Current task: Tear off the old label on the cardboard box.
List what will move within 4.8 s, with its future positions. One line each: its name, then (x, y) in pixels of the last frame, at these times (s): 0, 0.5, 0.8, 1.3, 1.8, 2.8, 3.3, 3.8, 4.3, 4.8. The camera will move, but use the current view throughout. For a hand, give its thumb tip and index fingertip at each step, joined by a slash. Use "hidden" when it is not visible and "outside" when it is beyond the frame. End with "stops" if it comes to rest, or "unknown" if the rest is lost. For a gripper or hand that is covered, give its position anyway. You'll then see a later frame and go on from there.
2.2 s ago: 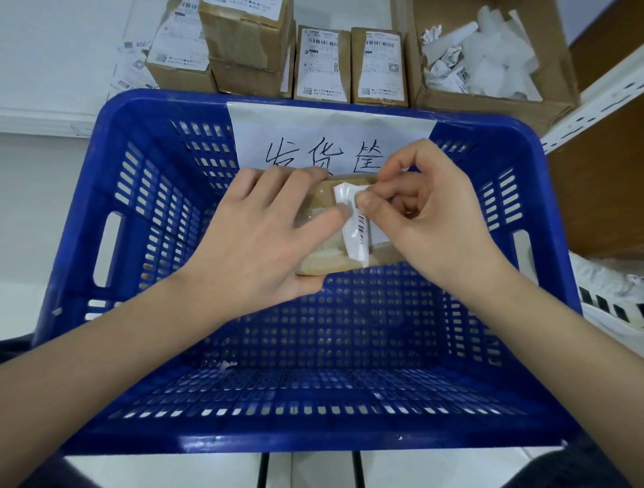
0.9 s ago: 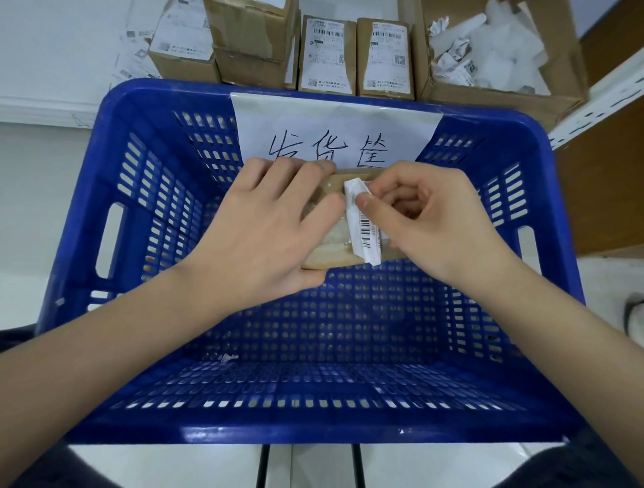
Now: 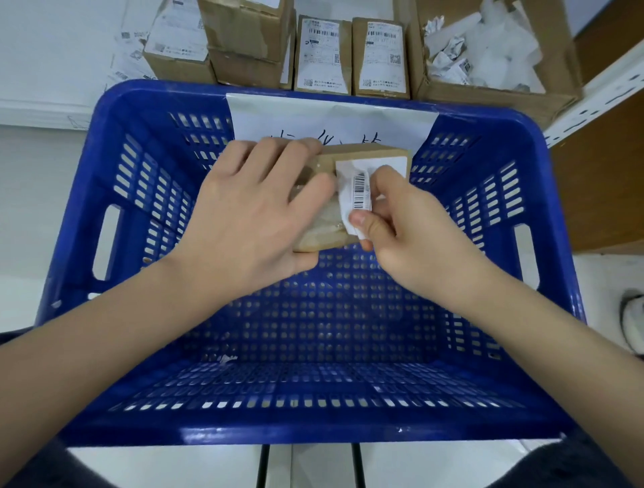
small taped cardboard box: (314, 199) (316, 226) (317, 220) (320, 215) (315, 213) (321, 218) (324, 221) (322, 218) (301, 205) (303, 205)
crumpled old shipping label: (358, 195) (354, 222) (367, 212) (381, 205) (365, 198) (349, 223) (366, 223) (394, 215) (370, 194) (372, 187)
left hand: (310, 230)/(311, 175) (318, 263)/(315, 199) (326, 256)/(315, 189) (324, 254)/(339, 185) (313, 256)/(335, 197) (313, 258)/(307, 155) (322, 248)/(311, 145) (313, 250)/(303, 145) (308, 249)/(335, 159) (308, 248)/(336, 173)
right hand: (349, 211)/(363, 214) (347, 199)/(352, 208) (362, 189)/(365, 199) (384, 179)/(388, 188) (367, 184)/(374, 201) (340, 213)/(355, 218) (356, 212)/(377, 216) (399, 201)/(419, 208) (366, 208)/(373, 183) (377, 177)/(377, 186)

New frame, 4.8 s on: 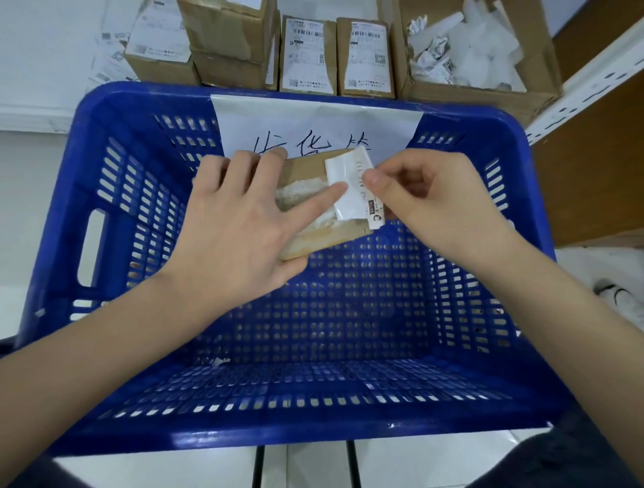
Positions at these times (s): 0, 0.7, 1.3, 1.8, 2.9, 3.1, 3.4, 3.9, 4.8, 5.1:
small taped cardboard box: (290, 206) (293, 219) (294, 218) (295, 219) (293, 209) (294, 210) (301, 207) (300, 222) (298, 226) (298, 230)
crumpled old shipping label: (357, 187) (348, 206) (350, 198) (353, 206) (356, 190) (361, 194) (382, 180) (371, 197) (353, 203) (358, 221)
left hand: (296, 249)/(321, 174) (298, 260)/(327, 185) (300, 254)/(317, 181) (299, 252)/(303, 179) (313, 243)/(313, 170) (321, 244)/(322, 172) (320, 250)/(309, 157) (316, 259)/(311, 173) (315, 260)/(303, 178) (314, 258)/(305, 178)
right hand: (362, 177)/(363, 187) (361, 192)/(358, 208) (341, 199)/(355, 197) (350, 197)/(358, 197) (354, 183)/(361, 214) (360, 190)/(364, 221) (391, 178)/(403, 199) (380, 192)/(388, 199) (342, 201)/(360, 200) (341, 204)/(365, 221)

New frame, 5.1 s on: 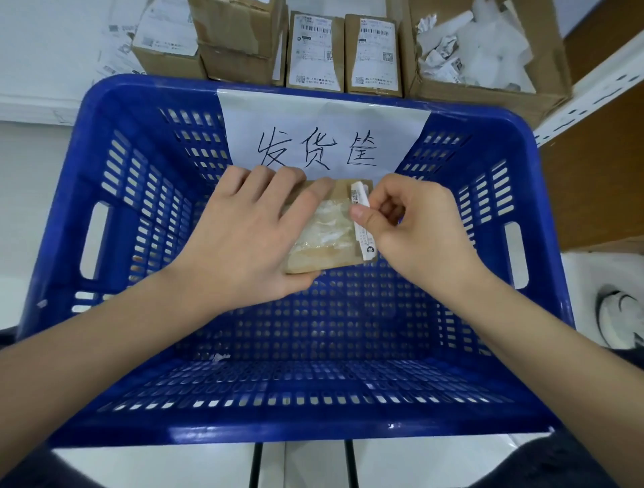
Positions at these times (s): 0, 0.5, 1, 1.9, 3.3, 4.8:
small taped cardboard box: (302, 226) (302, 222) (302, 229) (287, 196) (286, 216) (286, 218)
crumpled old shipping label: (363, 219) (374, 217) (372, 222) (368, 187) (367, 189) (356, 200)
left hand: (318, 256)/(310, 174) (305, 253)/(313, 169) (312, 255)/(312, 177) (301, 236)/(308, 138) (305, 257)/(332, 175) (303, 260)/(319, 187)
right hand: (347, 202)/(370, 219) (368, 190)/(371, 198) (353, 187)/(363, 198) (361, 182)/(376, 193) (369, 181)/(379, 194) (365, 180)/(344, 192)

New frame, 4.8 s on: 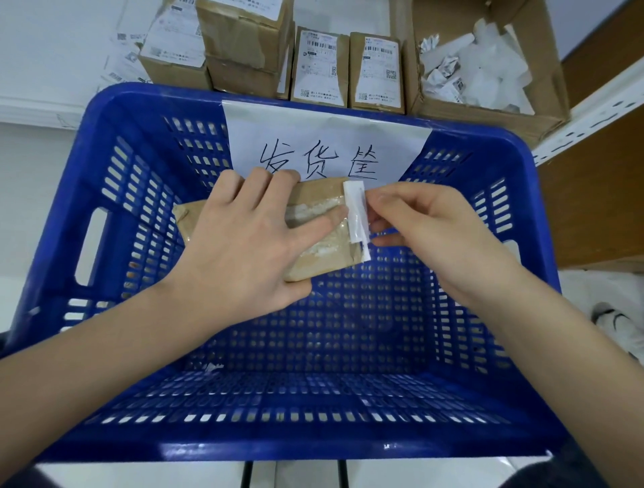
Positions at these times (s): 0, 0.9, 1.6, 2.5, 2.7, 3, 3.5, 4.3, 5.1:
small taped cardboard box: (287, 231) (277, 214) (297, 246) (286, 235) (296, 226) (294, 225) (291, 227) (297, 206) (385, 142)
crumpled old shipping label: (357, 216) (351, 196) (368, 234) (367, 215) (364, 214) (364, 214) (369, 203) (348, 192) (503, 61)
left hand: (302, 274)/(320, 202) (299, 246)/(299, 178) (304, 285)/(320, 210) (303, 272)/(305, 206) (316, 259)/(300, 188) (313, 258)/(297, 186) (299, 275)/(290, 195) (308, 267)/(300, 138) (385, 196)/(391, 115)
right hand: (367, 197)/(346, 208) (343, 221)/(349, 220) (359, 211)/(365, 217) (365, 194)/(371, 211) (360, 194)/(365, 206) (358, 195)/(372, 204) (370, 188)/(374, 206) (339, 206)/(352, 177) (516, 56)/(512, 29)

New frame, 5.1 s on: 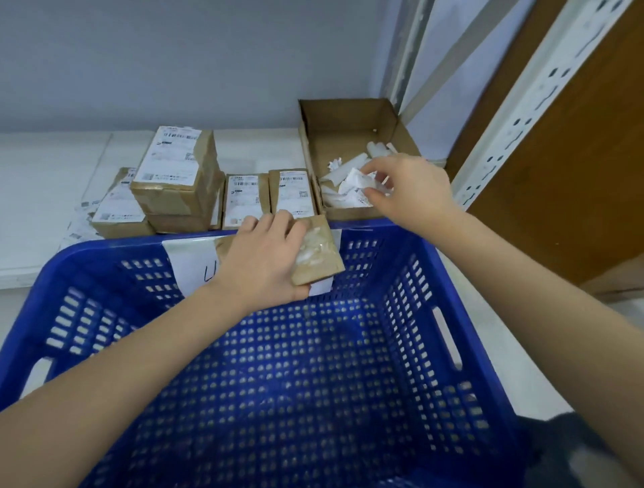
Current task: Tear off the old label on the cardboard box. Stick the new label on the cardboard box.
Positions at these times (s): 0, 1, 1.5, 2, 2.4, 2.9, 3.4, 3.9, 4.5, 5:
small taped cardboard box: (292, 252) (320, 257) (301, 252) (286, 256) (259, 266) (203, 299) (125, 286) (96, 271) (86, 273) (78, 276)
flat new shipping label: (82, 223) (82, 223) (82, 223) (82, 223) (82, 223) (82, 223) (82, 223) (82, 223) (101, 217) (85, 214)
left hand: (301, 295)/(292, 231) (332, 290)/(337, 234) (308, 291)/(313, 234) (298, 300)/(296, 224) (237, 320)/(219, 224) (170, 349)/(182, 247) (98, 319)/(101, 208) (39, 243)/(33, 222) (94, 233)/(70, 225) (78, 237)/(58, 227)
right hand: (364, 180)/(358, 164) (368, 189)/(371, 197) (343, 188)/(344, 182) (311, 292)/(297, 200) (302, 306)/(283, 203) (239, 354)/(187, 262) (154, 341)/(122, 262) (90, 315)/(109, 247) (67, 313)/(97, 249) (59, 317)/(91, 249)

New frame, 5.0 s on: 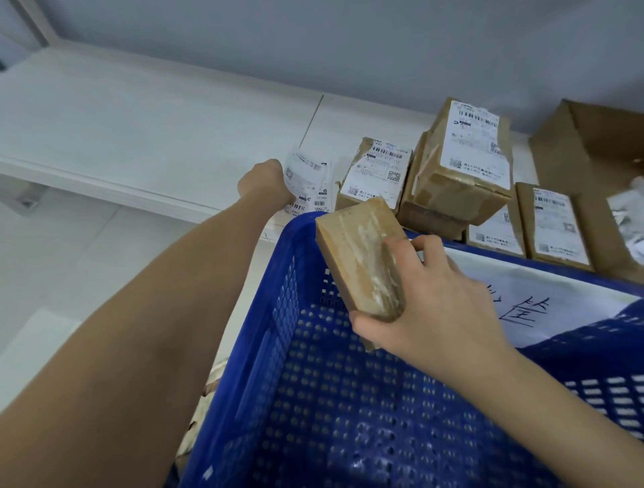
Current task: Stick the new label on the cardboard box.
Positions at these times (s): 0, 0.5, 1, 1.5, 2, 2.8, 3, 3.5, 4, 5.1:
small taped cardboard box: (364, 267) (437, 286) outside outside outside outside outside outside outside outside
flat new shipping label: (305, 177) (278, 128) (523, 233) (643, 413) outside outside outside outside outside (643, 354)
left hand: (292, 199)/(277, 183) (269, 155)/(248, 162) (498, 270)/(508, 258) outside/(640, 431) outside outside outside outside outside/(637, 380) outside/(643, 340)
right hand: (342, 312)/(376, 236) (408, 350)/(452, 248) outside outside outside outside outside outside outside outside

